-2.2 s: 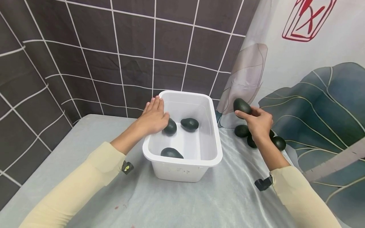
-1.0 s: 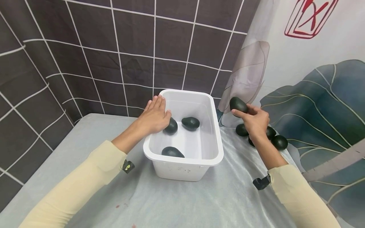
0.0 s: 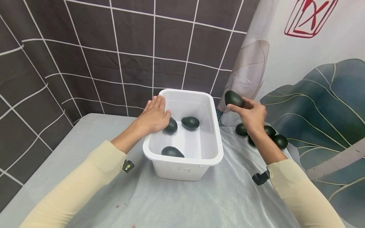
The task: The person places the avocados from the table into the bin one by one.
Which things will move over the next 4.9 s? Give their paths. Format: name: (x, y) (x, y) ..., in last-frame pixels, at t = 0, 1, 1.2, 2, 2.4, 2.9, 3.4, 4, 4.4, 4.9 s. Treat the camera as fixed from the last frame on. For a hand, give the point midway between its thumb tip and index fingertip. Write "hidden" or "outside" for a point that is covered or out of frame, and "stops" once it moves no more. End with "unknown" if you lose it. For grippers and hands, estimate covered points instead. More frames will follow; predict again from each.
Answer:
dark green avocado: (234, 99) (227, 96) (226, 95) (217, 92) (213, 91) (209, 89) (207, 89) (202, 87) (198, 88) (197, 87)
right hand: (238, 100) (230, 97) (229, 96) (221, 93) (216, 92) (212, 91) (211, 90) (206, 89) (202, 89) (200, 88)

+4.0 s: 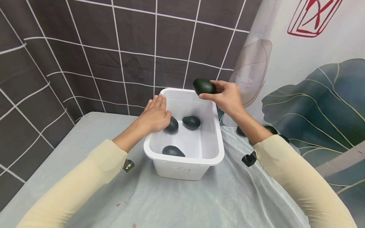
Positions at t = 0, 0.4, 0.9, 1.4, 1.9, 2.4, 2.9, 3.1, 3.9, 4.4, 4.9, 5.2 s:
dark green avocado: (204, 87) (200, 87) (198, 86) (193, 90) (191, 93) (183, 119) stops
right hand: (207, 88) (204, 88) (201, 87) (196, 90) (193, 91) (196, 92) (201, 93) (202, 93) (208, 93) (212, 94) (215, 95) (215, 96)

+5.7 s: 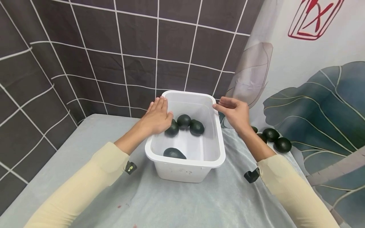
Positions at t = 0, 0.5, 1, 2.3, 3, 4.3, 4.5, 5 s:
right hand: (220, 102) (224, 105) (227, 108) (232, 118) (240, 120) (256, 124) (258, 125) (263, 129)

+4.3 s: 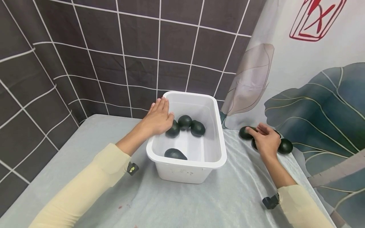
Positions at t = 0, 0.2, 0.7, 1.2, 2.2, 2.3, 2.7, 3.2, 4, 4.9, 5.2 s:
dark green avocado: (259, 143) (259, 143) (259, 143) (259, 143) (260, 142) (260, 142) (261, 141) (262, 138) (263, 134) (263, 131) (263, 128)
right hand: (257, 125) (259, 126) (264, 129) (268, 134) (267, 141) (267, 141) (267, 139) (269, 137) (269, 133) (268, 129) (269, 126)

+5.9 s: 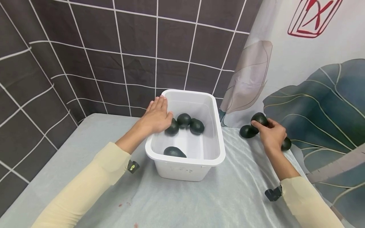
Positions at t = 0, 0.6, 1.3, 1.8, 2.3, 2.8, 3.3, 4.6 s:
dark green avocado: (259, 120) (254, 116) (248, 113) (246, 111) (245, 109) (242, 107) (239, 105) (232, 98)
right hand: (264, 119) (259, 114) (253, 110) (250, 109) (250, 107) (246, 106) (244, 102) (237, 95)

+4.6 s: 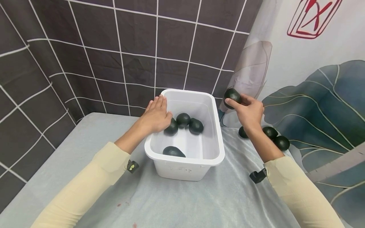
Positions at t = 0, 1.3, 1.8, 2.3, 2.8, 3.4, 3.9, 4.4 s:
dark green avocado: (232, 98) (218, 96) (214, 97) (209, 99) (207, 101) (190, 154) stops
right hand: (236, 95) (222, 94) (217, 95) (212, 99) (210, 101) (213, 101) (215, 102) (217, 103)

